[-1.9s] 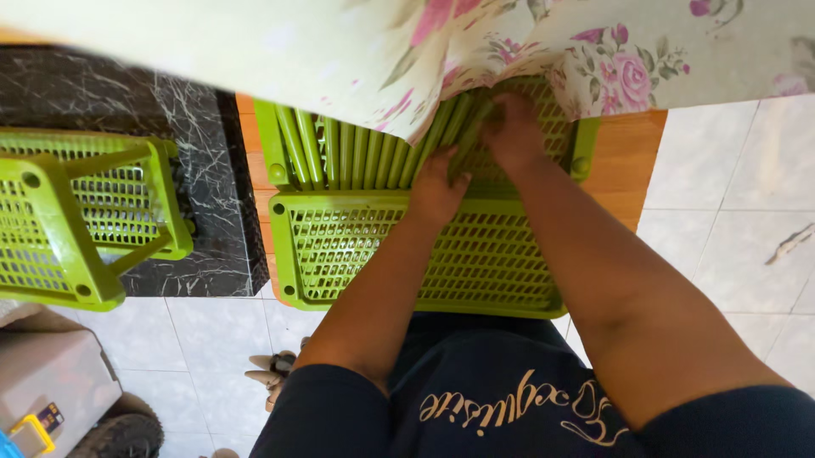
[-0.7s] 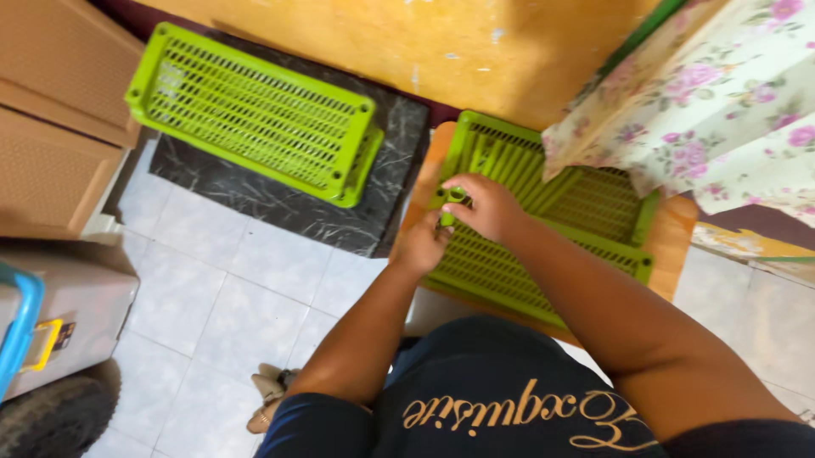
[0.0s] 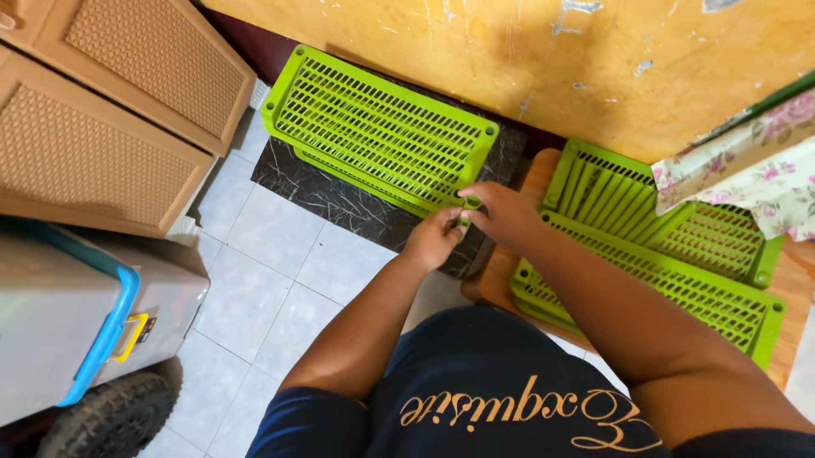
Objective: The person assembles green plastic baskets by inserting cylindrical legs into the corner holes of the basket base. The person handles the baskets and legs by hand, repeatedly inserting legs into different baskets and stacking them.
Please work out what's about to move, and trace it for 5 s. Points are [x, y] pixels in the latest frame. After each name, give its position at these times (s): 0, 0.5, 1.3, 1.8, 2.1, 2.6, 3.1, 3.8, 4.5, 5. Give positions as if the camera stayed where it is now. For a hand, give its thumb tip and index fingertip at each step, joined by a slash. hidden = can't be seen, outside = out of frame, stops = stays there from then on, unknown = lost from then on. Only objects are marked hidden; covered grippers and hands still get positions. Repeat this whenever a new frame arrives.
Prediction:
green plastic tube leg: [467, 212] [483, 160] [558, 103] [567, 101] [549, 95] hidden hidden [554, 101] [551, 113] [548, 115]
left hand: [463, 230]/[459, 213] [477, 189]/[476, 167] [500, 176]/[510, 158] [497, 196]/[525, 177] [493, 194]/[524, 177] [493, 195]/[518, 179] [492, 197]/[526, 177] stops
right hand: [468, 215]/[466, 193] [482, 162]/[485, 142] [560, 119]/[571, 105] [560, 117]/[570, 104] [541, 116]/[546, 104] [531, 127]/[537, 118] [558, 124]/[557, 119] [549, 119]/[553, 98] [561, 133]/[566, 137] [551, 126]/[560, 132]

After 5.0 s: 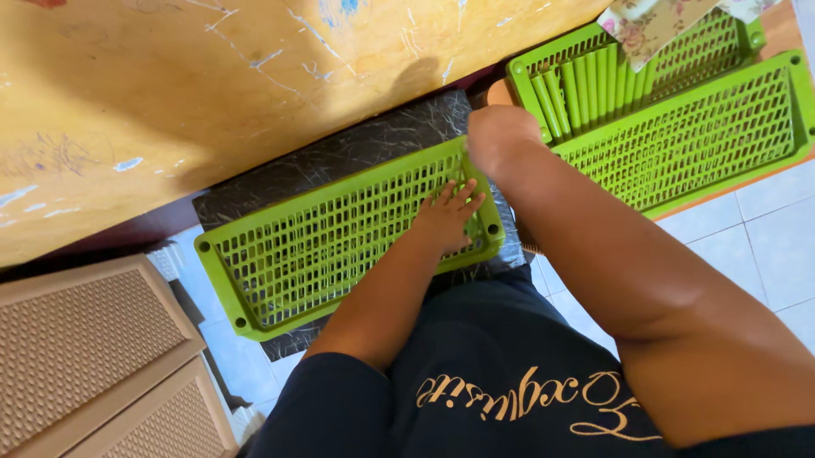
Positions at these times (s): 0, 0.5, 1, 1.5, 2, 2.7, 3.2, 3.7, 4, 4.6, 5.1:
green plastic tube leg: [470, 176] [472, 210] stops
green plastic tube leg: [648, 81] [648, 81] [648, 81] [648, 81] [648, 81] [648, 81] [648, 81] [709, 73] [760, 70] [677, 170] [555, 285]
left hand: [468, 243]/[483, 194] [474, 235]/[476, 193] [586, 243]/[590, 202] [720, 250]/[734, 199] [740, 204]/[754, 158] [738, 145]/[707, 123] [709, 136]/[694, 116] [709, 137]/[698, 114] [735, 128]/[716, 101] [664, 202]/[647, 186] [546, 299]/[531, 281]
right hand: [473, 146]/[483, 137] [557, 136]/[560, 124] [710, 195]/[704, 191] [784, 227]/[778, 218] outside [789, 112]/[782, 100] [707, 115]/[696, 99] [693, 97]/[688, 81] [742, 105]/[729, 89] [700, 164]/[679, 133] [573, 299]/[564, 274]

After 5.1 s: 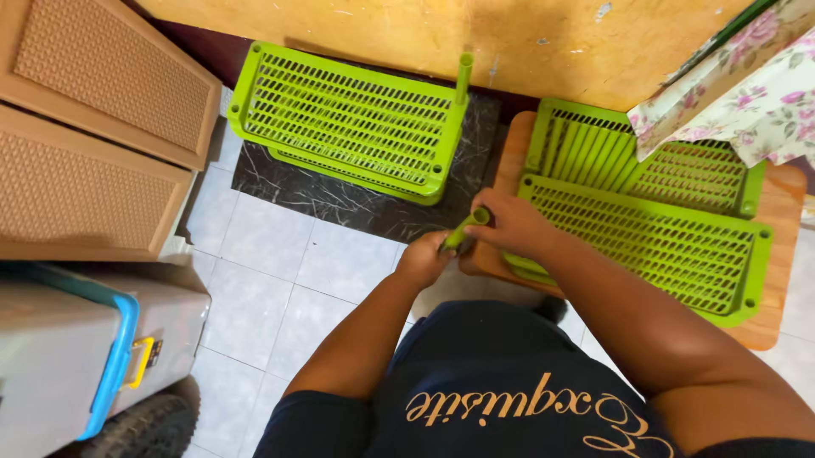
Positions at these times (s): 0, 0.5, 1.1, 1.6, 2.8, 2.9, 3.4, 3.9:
green plastic tube leg: [465, 229] [426, 181] [439, 160] [445, 159] hidden hidden hidden hidden
left hand: [454, 253]/[453, 234] [428, 230]/[414, 192] [426, 211]/[427, 178] [435, 198]/[451, 174] [462, 197]/[465, 187] [462, 198]/[466, 187] [474, 197]/[480, 178] [473, 207]/[478, 203]
right hand: [469, 232]/[475, 214] [438, 193]/[441, 173] [452, 177]/[456, 158] [448, 184]/[457, 175] [474, 179]/[471, 172] [474, 182]/[475, 175] [474, 183]/[477, 176] [469, 187]/[475, 181]

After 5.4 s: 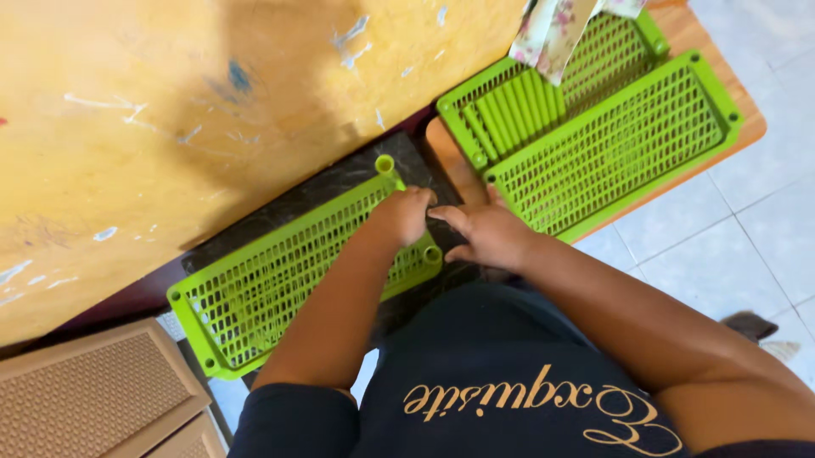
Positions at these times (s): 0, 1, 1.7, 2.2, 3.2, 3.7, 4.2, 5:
green plastic tube leg: [559, 99] [559, 99] [573, 89] [596, 73] [508, 271] [388, 407] hidden hidden
left hand: [421, 214]/[431, 202] [629, 113]/[611, 94] [599, 104]/[581, 85] [601, 94]/[577, 83] [533, 272]/[520, 266] [402, 422]/[376, 403] [304, 442]/[303, 440] [122, 347]/[135, 360]
right hand: [453, 259]/[435, 215] [638, 116]/[636, 104] [591, 126]/[579, 118] [599, 100]/[589, 93] [531, 306]/[523, 297] [418, 412]/[408, 401] [334, 434]/[313, 431] [195, 357]/[195, 347]

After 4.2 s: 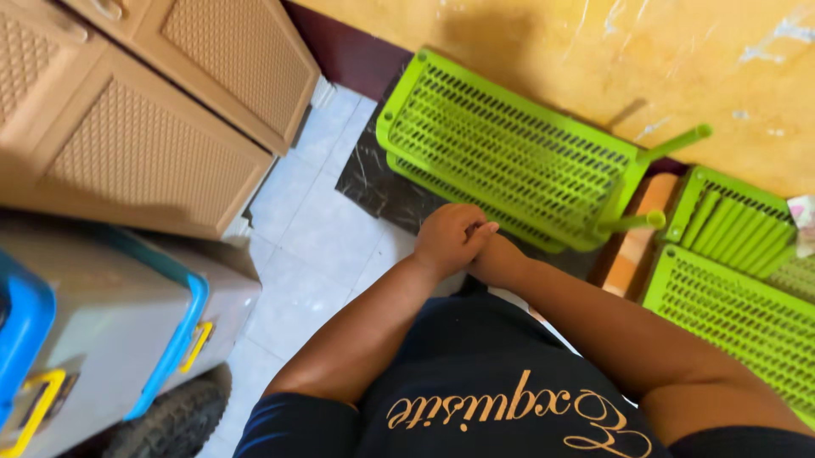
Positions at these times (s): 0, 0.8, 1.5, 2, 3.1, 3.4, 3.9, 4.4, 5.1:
green plastic tube leg: hidden hidden [438, 28] [438, 28] [435, 12] [438, 15] [441, 10] [444, 11] [457, 31]
left hand: [494, 228]/[482, 228] [456, 52]/[439, 69] [431, 50]/[441, 26] [440, 49]/[449, 25] [425, 105]/[437, 74] [427, 101]/[441, 70] [427, 97]/[442, 71] [428, 95]/[443, 65] [509, 166]/[532, 140]
right hand: [453, 257]/[444, 239] [426, 116]/[428, 112] [442, 66]/[449, 55] [445, 73]/[450, 57] [428, 49]/[440, 42] [431, 51]/[443, 45] [438, 53]/[441, 45] [435, 50]/[450, 47] [511, 167]/[514, 165]

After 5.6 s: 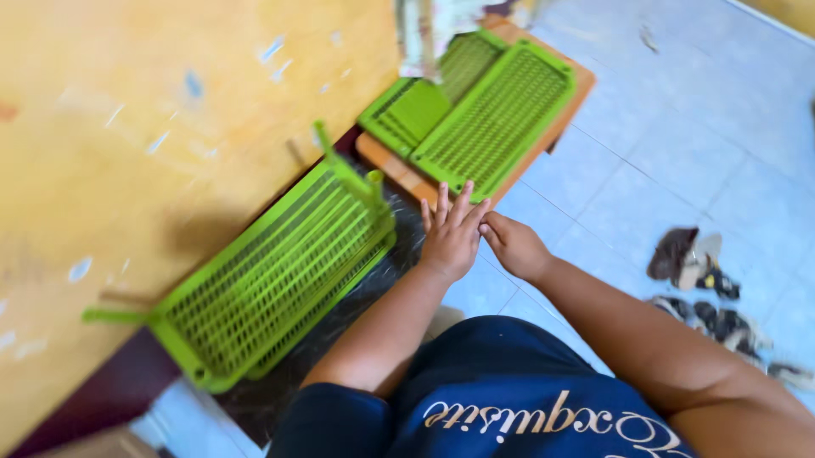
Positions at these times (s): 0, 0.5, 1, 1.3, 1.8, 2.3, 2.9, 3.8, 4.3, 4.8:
green plastic tube leg: hidden hidden hidden hidden [485, 70] [485, 70] [485, 70] [511, 50] [529, 82] [519, 148]
left hand: [479, 229]/[488, 202] [544, 182]/[556, 153] [563, 121]/[560, 97] [560, 91]/[551, 68] [549, 69]/[528, 52] [522, 91]/[497, 82] [503, 108]/[483, 97] [513, 98]/[493, 90] [520, 133]/[504, 123] [512, 165]/[492, 169]
right hand: [481, 229]/[477, 221] [551, 180]/[550, 169] [579, 124]/[574, 117] [580, 92]/[575, 89] [574, 44]/[567, 44] [535, 72]/[528, 68] [500, 101]/[490, 97] [510, 92]/[499, 87] [517, 87]/[497, 78] [496, 155]/[485, 152]

